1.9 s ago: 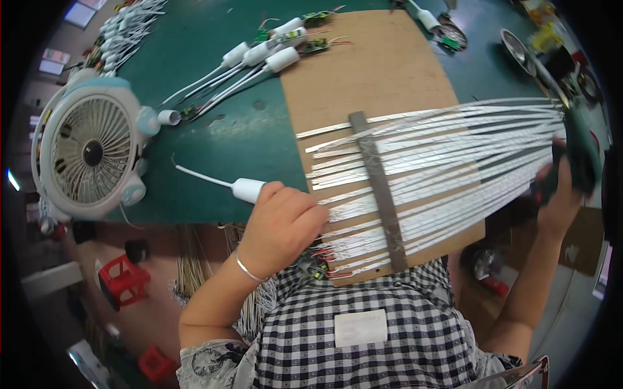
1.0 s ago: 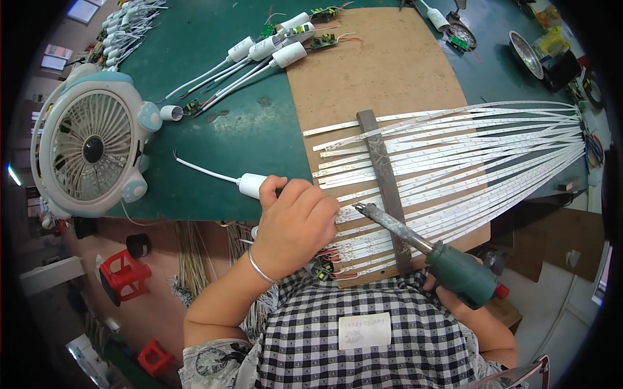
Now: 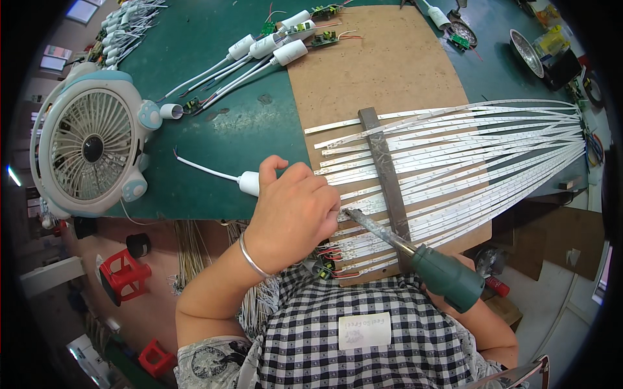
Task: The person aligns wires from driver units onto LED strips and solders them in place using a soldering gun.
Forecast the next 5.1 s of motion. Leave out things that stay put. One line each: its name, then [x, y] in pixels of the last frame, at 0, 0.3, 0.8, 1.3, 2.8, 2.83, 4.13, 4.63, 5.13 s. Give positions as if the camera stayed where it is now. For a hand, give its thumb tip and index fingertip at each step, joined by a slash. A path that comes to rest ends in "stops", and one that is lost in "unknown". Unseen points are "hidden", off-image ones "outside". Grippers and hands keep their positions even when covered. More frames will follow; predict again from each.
green soldering gun: [443, 274] [460, 272] [472, 253] [492, 243] [471, 264] [471, 265] [442, 271] stops
driver unit with white cap and cable: [263, 47] [263, 47] [263, 47] [263, 47] [272, 169] stops
left hand: [327, 210]/[326, 211] [325, 208]/[325, 209] [329, 209]/[329, 211] [329, 132]/[324, 127] [323, 221]/[327, 218] stops
right hand: [416, 279]/[416, 274] [434, 266]/[431, 267] [445, 269]/[442, 243] [469, 263]/[469, 229] [444, 276]/[438, 260] [442, 277]/[437, 262] [422, 288]/[414, 271] [427, 279]/[425, 266] [423, 286]/[422, 275]

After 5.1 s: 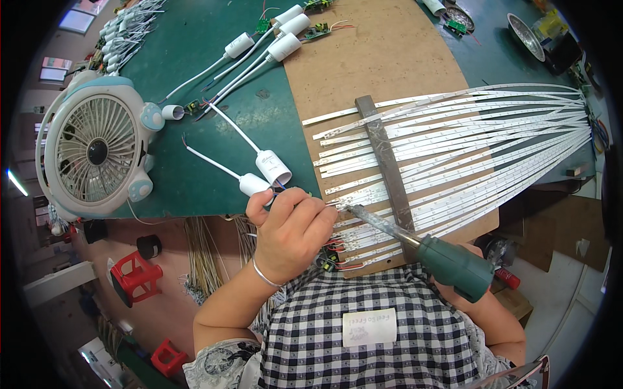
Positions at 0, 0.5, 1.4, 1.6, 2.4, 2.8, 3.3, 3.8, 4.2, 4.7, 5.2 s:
green soldering gun: [452, 265] [455, 268] [456, 265] [455, 266] [450, 269] [449, 268] [461, 271] [464, 265] [469, 260] [471, 250] [484, 241]
left hand: [323, 218]/[329, 214] [323, 218]/[329, 215] [324, 218]/[327, 216] [322, 219]/[326, 218] [324, 212]/[329, 212] [323, 212]/[327, 212] [323, 211]/[327, 211] [324, 212]/[327, 212] [322, 214]/[326, 215] [327, 214]/[327, 209] [265, 63]/[260, 47]
right hand: [428, 278]/[426, 267] [432, 272]/[429, 263] [434, 272]/[433, 263] [433, 273]/[433, 263] [427, 277]/[427, 266] [423, 277]/[423, 268] [436, 268]/[430, 261] [439, 261]/[436, 259] [443, 271]/[439, 252] [441, 264]/[436, 249] [459, 262]/[453, 231]

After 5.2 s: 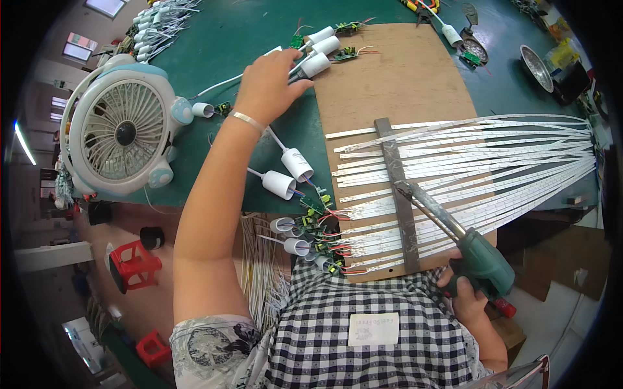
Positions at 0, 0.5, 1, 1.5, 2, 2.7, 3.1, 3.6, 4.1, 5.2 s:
green soldering gun: [483, 260] [497, 250] [499, 257] [486, 257] [481, 264] [466, 272] [461, 272] [455, 200] [411, 204] [472, 198]
driver unit with white cap and cable: [314, 65] [290, 95] [270, 101] hidden hidden hidden hidden hidden hidden hidden
left hand: [301, 76]/[298, 60] [300, 101]/[305, 85] [343, 85]/[340, 80] [326, 224]/[332, 219] [338, 229]/[340, 227] [338, 217]/[339, 216] [337, 218]/[341, 215] [344, 230]/[345, 226] [365, 241]/[365, 237] [314, 223]/[325, 220]
right hand: [458, 277]/[455, 249] [473, 268]/[470, 241] [477, 273]/[476, 240] [457, 278]/[456, 246] [454, 283]/[451, 251] [440, 284]/[437, 260] [435, 278]/[433, 267] [416, 242]/[410, 221] [377, 243]/[374, 222] [417, 239]/[415, 226]

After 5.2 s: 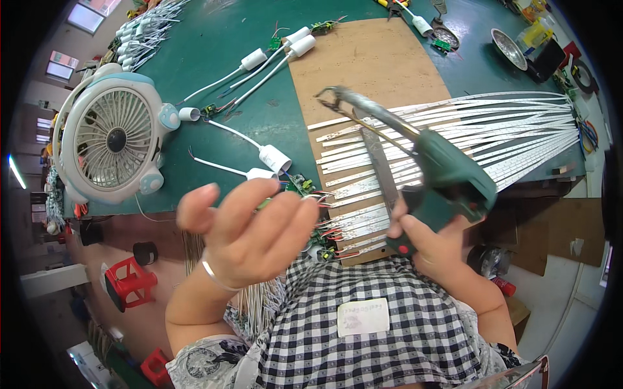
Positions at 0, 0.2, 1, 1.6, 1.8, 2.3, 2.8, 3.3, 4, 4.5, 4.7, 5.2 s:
green soldering gun: [450, 173] [470, 218] [444, 253] [443, 254] [450, 256] [440, 255] [447, 256] [448, 256] [451, 254] [451, 255] [449, 255] [443, 255]
left hand: [294, 211]/[304, 207] [318, 209]/[323, 207] [316, 209]/[324, 203] [317, 208]/[323, 204] [316, 209]/[323, 205] [317, 208]/[324, 204] [316, 208]/[323, 204] [316, 207]/[323, 204] [318, 209]/[325, 202] [321, 210]/[325, 202] stops
right hand: [400, 219]/[397, 207] [425, 249]/[425, 232] [418, 268]/[418, 248] [421, 267]/[411, 254] [423, 270]/[416, 259] [421, 273]/[411, 256] [423, 272]/[414, 253] [425, 271]/[418, 255] [426, 272]/[423, 256] [427, 272]/[424, 259] [427, 271]/[422, 256] [423, 271]/[415, 257]

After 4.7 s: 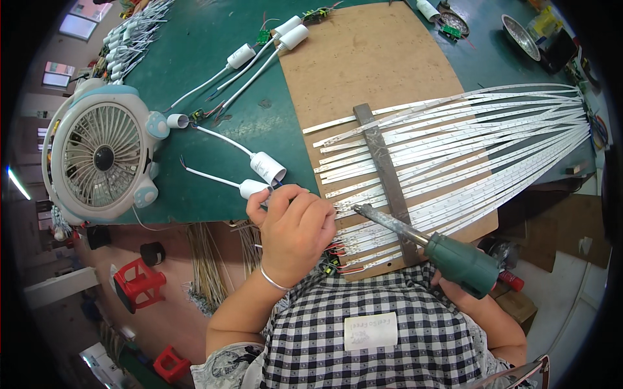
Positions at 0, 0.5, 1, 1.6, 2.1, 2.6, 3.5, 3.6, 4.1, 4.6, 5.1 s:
green soldering gun: [458, 263] [453, 261] [449, 261] [466, 250] [461, 254] [459, 254] [453, 258] [451, 258] [448, 259] [467, 253] [500, 222]
left hand: [326, 212]/[328, 210] [327, 212]/[329, 211] [327, 212]/[332, 211] [327, 214]/[330, 212] [326, 214]/[330, 212] [326, 219]/[331, 218] [326, 220]/[336, 214] [327, 220]/[335, 214] [328, 223]/[337, 215] stops
right hand: [436, 278]/[431, 263] [431, 278]/[424, 263] [431, 276]/[421, 259] [443, 273]/[437, 245] [436, 275]/[438, 242] [436, 276]/[435, 246] [433, 275]/[425, 262] [432, 275]/[423, 262] [432, 275]/[423, 259] [440, 274]/[438, 242] [480, 249]/[470, 213]

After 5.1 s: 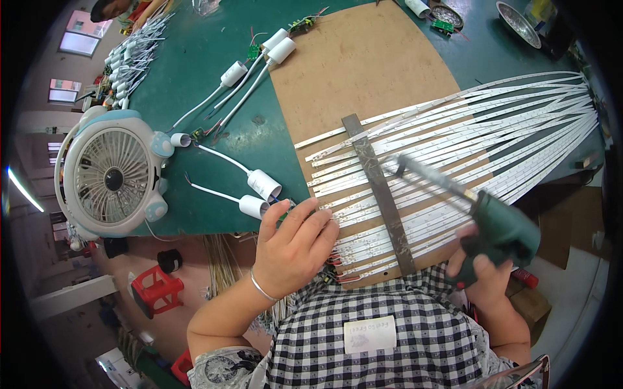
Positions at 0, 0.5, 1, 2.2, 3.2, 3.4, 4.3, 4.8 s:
green soldering gun: [501, 227] [485, 139] [490, 157] [496, 158] [498, 166] [498, 166] [504, 239] [474, 273]
driver unit with white cap and cable: [253, 206] [255, 214] [257, 219] [281, 265] [281, 265] [281, 265] hidden hidden
driver unit with white cap and cable: [264, 185] [268, 192] [272, 202] [279, 243] hidden hidden hidden hidden
driver unit with white cap and cable: [180, 140] [180, 140] [180, 140] hidden [234, 176] [234, 178] [251, 201] [252, 199]
left hand: [322, 235]/[329, 226] [327, 243]/[334, 229] [332, 259]/[339, 243] [199, 140]/[198, 128] [302, 206]/[302, 195] [303, 205]/[301, 200] [313, 228]/[315, 227] [313, 226]/[319, 226]
right hand: [479, 257]/[471, 218] [476, 166]/[460, 138] [476, 192]/[465, 159] [481, 190]/[474, 160] [481, 201]/[474, 167] [480, 202]/[473, 166] [477, 273]/[470, 225] [441, 288]/[438, 271]

